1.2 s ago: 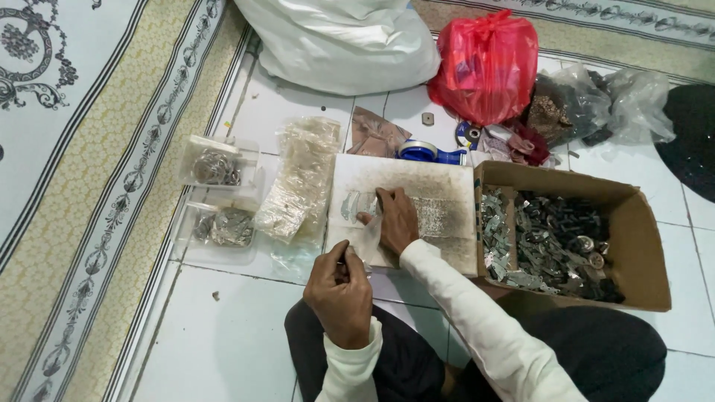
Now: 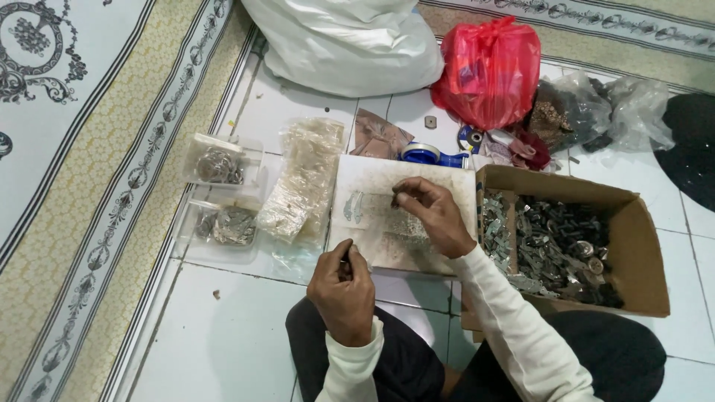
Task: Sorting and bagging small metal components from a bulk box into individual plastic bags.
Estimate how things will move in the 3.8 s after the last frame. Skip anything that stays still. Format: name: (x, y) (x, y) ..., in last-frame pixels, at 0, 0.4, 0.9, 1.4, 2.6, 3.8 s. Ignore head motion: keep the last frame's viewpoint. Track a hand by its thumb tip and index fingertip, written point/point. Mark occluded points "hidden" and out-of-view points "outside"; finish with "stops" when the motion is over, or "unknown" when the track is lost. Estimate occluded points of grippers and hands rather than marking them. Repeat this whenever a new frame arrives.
small clear plastic bag: (363, 243) (364, 247) (359, 240) (356, 249) (363, 251) (447, 259)
curved silver metal plate: (353, 207) (353, 207) (353, 207) (369, 200) (367, 241) hidden
small dark metal piece: (395, 201) (365, 239) hidden hidden hidden hidden
left hand: (351, 248)/(350, 242) (354, 249)/(353, 241) (342, 250)/(340, 241) (341, 251)/(338, 242) (349, 252)/(347, 244) (428, 273)/(423, 227)
right hand: (399, 197)/(393, 189) (369, 245)/(364, 240) (357, 213)/(370, 199) (370, 204)/(371, 196) (367, 251)/(361, 241) (489, 300)/(499, 298)

